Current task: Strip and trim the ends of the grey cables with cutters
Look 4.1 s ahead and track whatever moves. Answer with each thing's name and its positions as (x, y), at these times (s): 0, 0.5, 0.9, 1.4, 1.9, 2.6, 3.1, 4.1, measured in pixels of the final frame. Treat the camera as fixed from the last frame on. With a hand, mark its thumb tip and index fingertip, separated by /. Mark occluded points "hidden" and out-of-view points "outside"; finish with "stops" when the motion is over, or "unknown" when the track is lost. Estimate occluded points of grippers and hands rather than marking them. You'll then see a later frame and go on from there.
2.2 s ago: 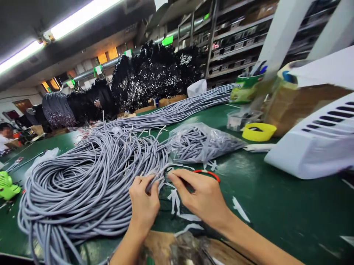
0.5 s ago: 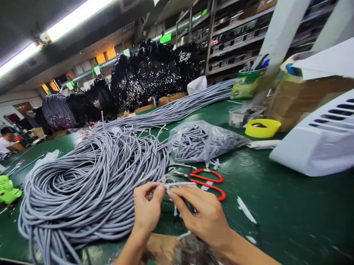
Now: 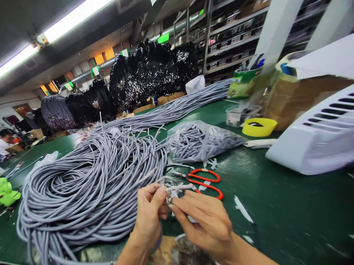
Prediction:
grey cable: (166, 193) (128, 188) (162, 187) (155, 194) (150, 197) (154, 199) (152, 199) (152, 202)
thin dark metal pick tool: hidden hidden (184, 193) (197, 180) hidden hidden hidden hidden
left hand: (166, 184)/(164, 198) (134, 167)/(134, 181) (164, 182)/(159, 179) (161, 192)/(164, 194) (167, 195)/(155, 197) (161, 194)/(162, 199) (161, 194)/(161, 200) (155, 195)/(162, 199)
right hand: (175, 202)/(169, 208) (168, 214)/(165, 225) (162, 185)/(166, 200) (183, 173)/(182, 171) (189, 171)/(188, 176) (176, 189)/(173, 194) (177, 188)/(173, 192) (173, 188)/(172, 194)

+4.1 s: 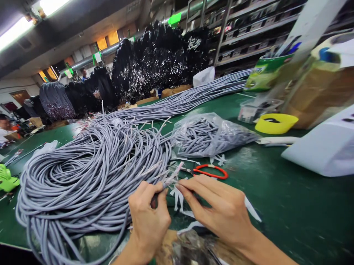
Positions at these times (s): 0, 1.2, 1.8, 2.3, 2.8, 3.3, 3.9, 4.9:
grey cable: (157, 196) (156, 189) (166, 191) (156, 185) (170, 186) (159, 183) (154, 184) (161, 185)
thin dark metal pick tool: hidden (207, 199) hidden hidden (191, 185) (201, 233) hidden (191, 185)
left hand: (159, 189)/(166, 193) (160, 182)/(163, 183) (162, 191)/(172, 197) (162, 181)/(165, 184) (174, 182)/(169, 200) (171, 178)/(169, 183) (168, 181)/(147, 184) (161, 176)/(165, 182)
right hand: (182, 183)/(180, 189) (190, 180)/(184, 188) (184, 186)/(177, 191) (225, 164)/(224, 168) (172, 185)/(172, 184) (178, 210)/(176, 217) (185, 177)/(189, 170) (170, 186)/(172, 189)

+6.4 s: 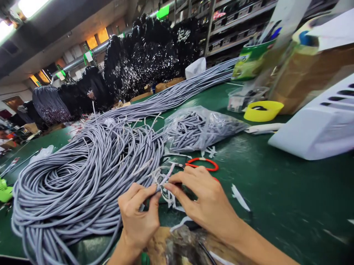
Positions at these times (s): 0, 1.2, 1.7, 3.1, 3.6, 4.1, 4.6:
grey cable: (154, 193) (141, 186) (147, 196) (141, 181) (141, 184) (151, 188) (158, 206)
thin dark metal pick tool: hidden (192, 214) (182, 217) (171, 216) (171, 256) (175, 189) (191, 197)
left hand: (154, 191)/(160, 190) (145, 179)/(148, 185) (132, 175)/(133, 182) (148, 172)/(150, 179) (145, 174)/(146, 183) (147, 181)/(151, 198) (161, 196)/(162, 210)
right hand: (167, 181)/(170, 189) (166, 188)/(167, 183) (163, 190)/(154, 194) (155, 194)/(151, 205) (153, 224)/(153, 238) (172, 189)/(166, 187) (176, 183)/(169, 187)

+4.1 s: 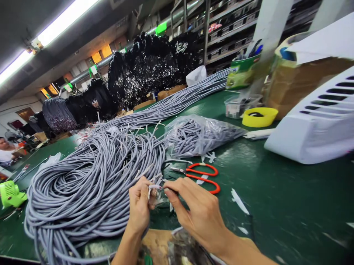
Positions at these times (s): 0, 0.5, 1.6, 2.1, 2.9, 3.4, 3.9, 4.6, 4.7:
grey cable: (150, 189) (157, 204) (148, 188) (151, 192) (156, 194) (155, 194) (155, 193) (158, 196) (157, 195)
thin dark metal pick tool: (171, 189) (185, 196) (188, 217) hidden hidden hidden hidden (183, 181) hidden
left hand: (147, 183)/(152, 199) (158, 194)/(162, 209) (145, 179)/(148, 189) (147, 185)/(155, 191) (153, 188)/(162, 196) (154, 193)/(161, 191) (155, 191)/(160, 194) (156, 191)/(162, 204) (155, 189)/(160, 199)
right hand: (168, 189)/(164, 188) (172, 184)/(167, 187) (159, 196)/(156, 202) (167, 185)/(163, 193) (167, 192)/(164, 202) (163, 192)/(159, 198) (168, 188)/(170, 204) (181, 172)/(180, 186) (169, 189)/(170, 191)

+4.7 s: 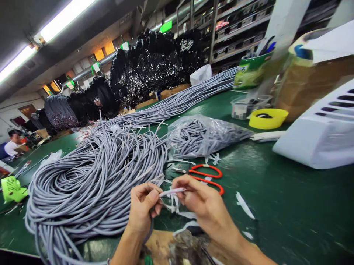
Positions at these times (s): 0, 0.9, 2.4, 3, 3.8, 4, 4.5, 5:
grey cable: (159, 196) (157, 193) (166, 203) (163, 200) (149, 191) (155, 196) (170, 198) (168, 216)
thin dark metal pick tool: hidden hidden hidden (190, 185) (183, 204) hidden hidden hidden
left hand: (158, 189)/(162, 200) (157, 182)/(158, 193) (172, 200)/(182, 208) (162, 196)/(170, 195) (154, 186)/(158, 182) (160, 189)/(163, 182) (170, 193)/(172, 185) (171, 204)/(176, 196)
right hand: (173, 190)/(172, 192) (171, 197)/(168, 196) (171, 180)/(173, 184) (167, 179)/(185, 195) (164, 189)/(167, 206) (168, 186)/(171, 203) (176, 172)/(181, 189) (181, 173)/(181, 188)

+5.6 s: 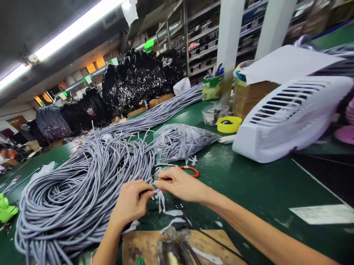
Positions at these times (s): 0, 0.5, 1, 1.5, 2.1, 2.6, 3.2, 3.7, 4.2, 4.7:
grey cable: (150, 191) (140, 187) (146, 191) (145, 196) (143, 192) (140, 191) (139, 188) (141, 189) (127, 183) (129, 184)
thin dark metal pick tool: hidden (161, 190) (165, 184) (168, 178) (171, 171) (165, 185) (161, 192) (162, 197) (172, 195) hidden
left hand: (152, 191)/(160, 194) (142, 184)/(147, 182) (148, 189)/(155, 190) (148, 193)/(155, 199) (146, 191)/(154, 187) (139, 189)/(143, 179) (142, 188)/(147, 183) (141, 188)/(147, 183) (131, 181)/(133, 177) (133, 183)/(136, 180)
right hand: (153, 180)/(171, 187) (146, 183)/(155, 200) (155, 173)/(159, 190) (159, 185)/(166, 193) (156, 171)/(161, 179) (146, 189)/(142, 174) (149, 189)/(154, 200) (145, 195)/(157, 207) (178, 198)/(180, 203) (181, 190)/(175, 198)

